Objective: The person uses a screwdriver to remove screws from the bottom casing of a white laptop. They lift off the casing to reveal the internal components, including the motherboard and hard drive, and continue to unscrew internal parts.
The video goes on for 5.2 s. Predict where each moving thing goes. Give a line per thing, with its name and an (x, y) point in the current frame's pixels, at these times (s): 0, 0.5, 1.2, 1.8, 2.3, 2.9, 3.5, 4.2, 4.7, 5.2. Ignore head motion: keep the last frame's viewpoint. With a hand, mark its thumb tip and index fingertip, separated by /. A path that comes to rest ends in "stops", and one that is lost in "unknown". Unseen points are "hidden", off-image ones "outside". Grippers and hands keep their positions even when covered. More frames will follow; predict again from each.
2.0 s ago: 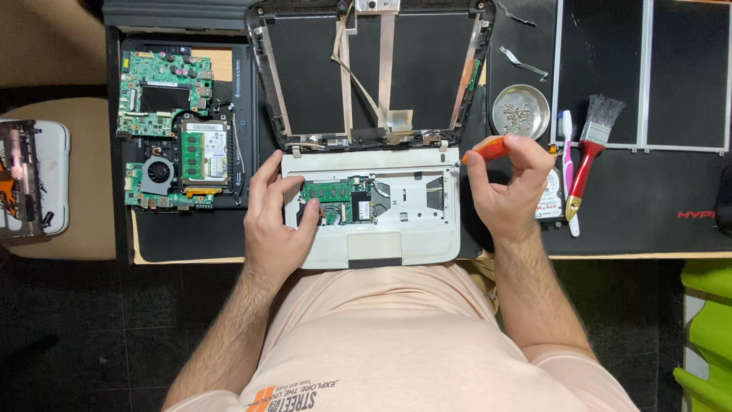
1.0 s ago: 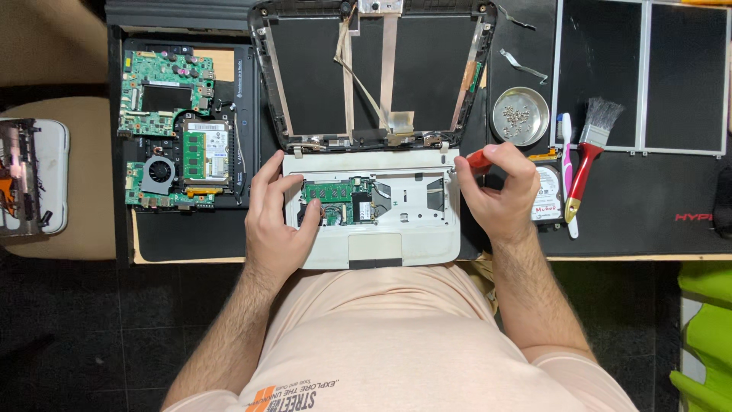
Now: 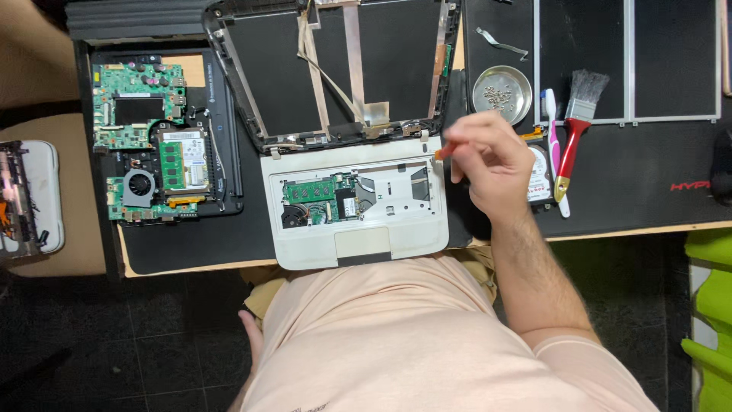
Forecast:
red and orange screwdriver: (447, 150) (453, 144) (457, 146) (453, 147) (455, 153) (455, 146) (453, 147) (445, 147) (480, 132) (533, 91)
left hand: (250, 336)/(249, 328) (258, 309)/(270, 302) (286, 287)/(265, 249) (275, 271)/(260, 244) (279, 277)/(260, 248) (274, 262)/(256, 243) (273, 278)/(256, 251) (268, 270)/(246, 241) (273, 274)/(251, 246) (268, 273)/(245, 250)
right hand: (456, 145)/(451, 134) (478, 133)/(461, 113) (474, 134)/(464, 125) (473, 133)/(447, 129) (467, 148)/(467, 137) (481, 136)/(451, 123) (479, 138)/(449, 129) (423, 165)/(445, 113) (469, 135)/(482, 111) (514, 87)/(515, 89)

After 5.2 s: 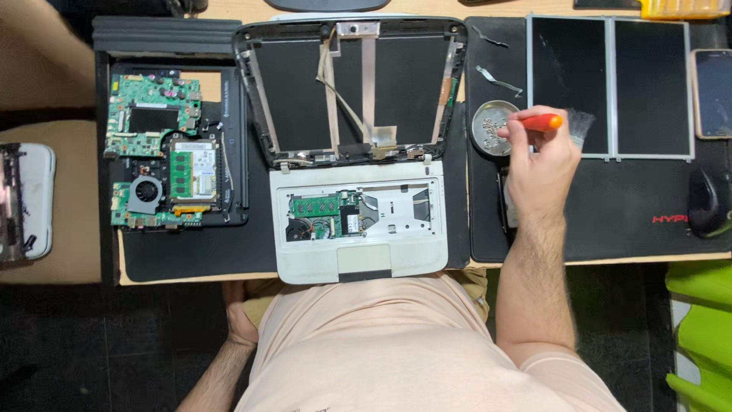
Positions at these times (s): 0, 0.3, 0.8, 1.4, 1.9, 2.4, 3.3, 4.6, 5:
red and orange screwdriver: (534, 122) (552, 122) (373, 209) (375, 220) (375, 224) (369, 231) stops
left hand: (261, 290)/(240, 265) (267, 296)/(243, 266) (265, 288)/(251, 262) (269, 292)/(251, 262) (269, 290)/(251, 263) (272, 292)/(253, 264) (270, 294)/(251, 267) (262, 312)/(261, 308) (241, 283)/(232, 295)
right hand: (517, 118)/(517, 120) (534, 114)/(540, 118) (366, 221)/(359, 204) (366, 232)/(361, 219) (369, 235)/(366, 219) (364, 239)/(359, 225) (369, 236)/(359, 236) stops

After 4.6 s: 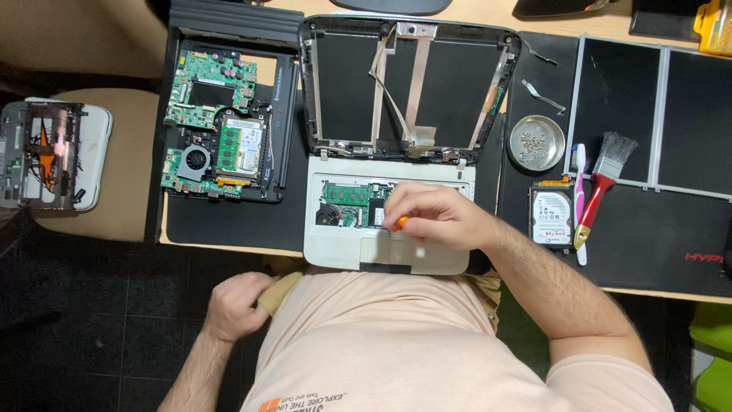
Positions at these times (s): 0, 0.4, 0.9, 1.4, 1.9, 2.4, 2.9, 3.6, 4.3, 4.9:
red and orange screwdriver: (398, 223) (401, 223) (404, 222) (403, 220) (408, 220) (399, 215) (397, 215) (394, 210) (460, 176) (579, 114)
left hand: (279, 288)/(279, 285) (267, 255)/(257, 265) (309, 200)/(299, 217) (310, 200)/(300, 215) (310, 200)/(302, 215) (309, 199)/(301, 215) (310, 200)/(302, 215) (310, 199)/(303, 212) (311, 203)/(303, 210) (323, 211)/(319, 191)
right hand: (400, 223)/(386, 224) (400, 223)/(391, 225) (402, 224)/(389, 211) (404, 218)/(391, 220) (401, 239)/(395, 218) (406, 217)/(379, 211) (402, 213)/(385, 211) (404, 207)/(378, 199) (457, 186)/(454, 161) (556, 124)/(572, 121)

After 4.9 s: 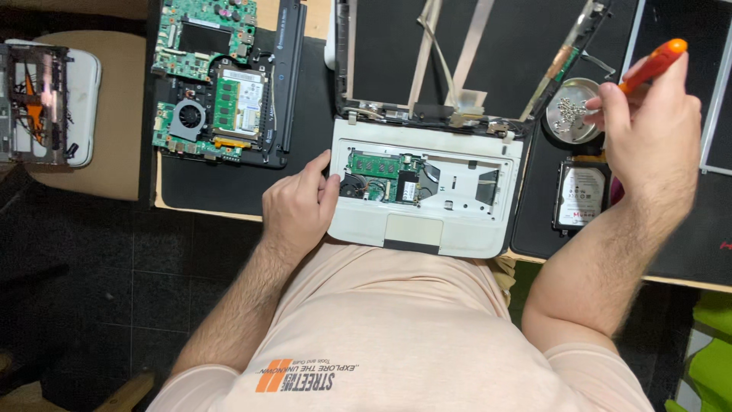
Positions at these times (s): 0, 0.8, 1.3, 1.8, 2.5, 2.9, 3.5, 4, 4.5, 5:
red and orange screwdriver: (643, 73) (361, 120) (358, 125) (352, 134) (356, 128) (353, 131) (355, 131) (355, 131) (359, 124) (362, 126)
left hand: (332, 177)/(329, 154) (339, 163)/(345, 144) stops
right hand: (611, 86)/(633, 83) (352, 134)/(354, 109) (356, 136)/(350, 106) (345, 135)/(333, 121) (348, 135)/(347, 116) (356, 118)/(341, 116) (352, 125)/(343, 117) (357, 130)/(344, 106) (365, 110)/(342, 110) (355, 131)/(350, 109)

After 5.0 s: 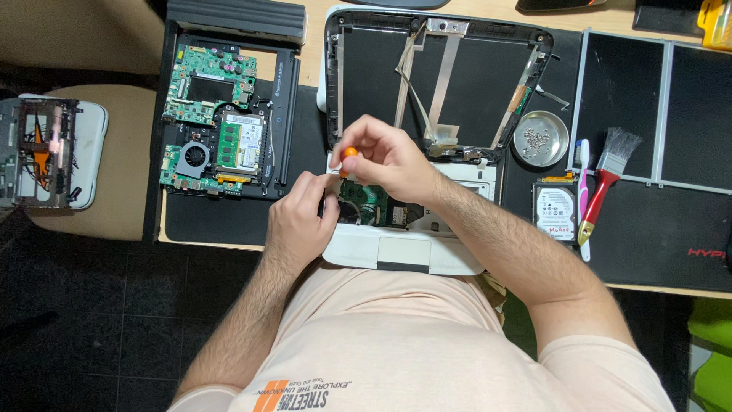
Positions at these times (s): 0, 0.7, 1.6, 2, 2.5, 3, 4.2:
red and orange screwdriver: (348, 159) (344, 160) (349, 150) (352, 149) (497, 155) (599, 130) (606, 130)
right hand: (341, 164)/(336, 145) (350, 147)/(335, 152) (340, 161)/(335, 140) (348, 153)/(340, 133) (475, 173)/(483, 145) (576, 122)/(577, 123) (565, 130)/(572, 130)

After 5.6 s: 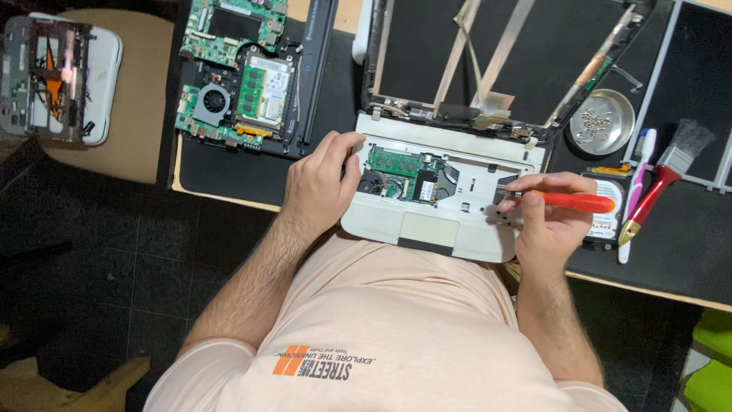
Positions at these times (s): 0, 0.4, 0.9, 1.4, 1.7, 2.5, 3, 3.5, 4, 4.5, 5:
red and orange screwdriver: (563, 200) (560, 196) (600, 232) (593, 195) (604, 167) (379, 84) (379, 91) (376, 95) (386, 95) (374, 91) (376, 83)
left hand: (351, 158)/(359, 140) (346, 152)/(356, 141) (341, 152)/(351, 141) (336, 151)/(355, 144) (348, 153)/(356, 139) (355, 150)/(354, 128) (352, 152)/(345, 114) (350, 154)/(345, 110) (349, 154)/(344, 111) (351, 153)/(345, 111) (349, 153)/(346, 120)
right hand: (531, 188)/(551, 182) (532, 185)/(561, 185) (600, 217)/(578, 227) (604, 187)/(591, 185) (577, 157)/(608, 154) (366, 95)/(378, 74) (371, 102)/(376, 80) (365, 114)/(371, 88) (375, 106)/(379, 86) (366, 110)/(368, 82) (377, 95)/(369, 74)

